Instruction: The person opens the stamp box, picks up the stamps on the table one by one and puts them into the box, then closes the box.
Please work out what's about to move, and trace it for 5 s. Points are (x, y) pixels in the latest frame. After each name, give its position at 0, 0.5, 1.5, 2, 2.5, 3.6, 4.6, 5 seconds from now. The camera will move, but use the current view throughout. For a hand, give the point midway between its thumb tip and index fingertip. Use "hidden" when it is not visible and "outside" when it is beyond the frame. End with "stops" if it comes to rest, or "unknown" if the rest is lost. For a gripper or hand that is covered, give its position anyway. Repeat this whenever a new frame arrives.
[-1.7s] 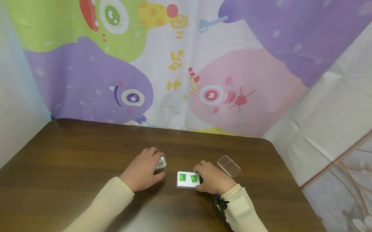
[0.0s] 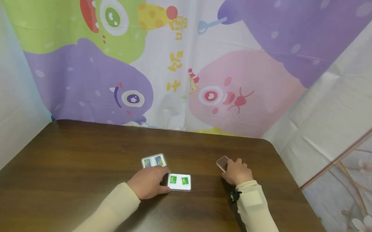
clear plastic lid: (228, 166) (205, 170) (203, 170) (204, 170) (202, 167) (198, 165) stops
right hand: (223, 166) (204, 168) (202, 169) (201, 167) (203, 166) (199, 164) (198, 165) (195, 165)

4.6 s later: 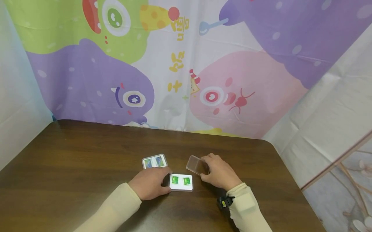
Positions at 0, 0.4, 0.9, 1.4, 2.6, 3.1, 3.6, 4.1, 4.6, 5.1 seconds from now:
white box with two green stamps: (181, 182) (181, 182) (181, 183) (181, 182) (181, 182) (181, 182) (181, 182) (186, 178) (190, 175) (192, 174)
clear plastic lid: (198, 166) (196, 166) (181, 177) (181, 180) (181, 181) (181, 181) (181, 181) (186, 177) (190, 174) (192, 173)
left hand: (170, 180) (170, 180) (170, 177) (170, 178) (171, 179) (171, 179) (171, 179) (162, 166) (152, 161) (153, 165)
right hand: (199, 165) (196, 165) (183, 175) (182, 177) (182, 178) (182, 179) (182, 178) (187, 175) (192, 173) (193, 171)

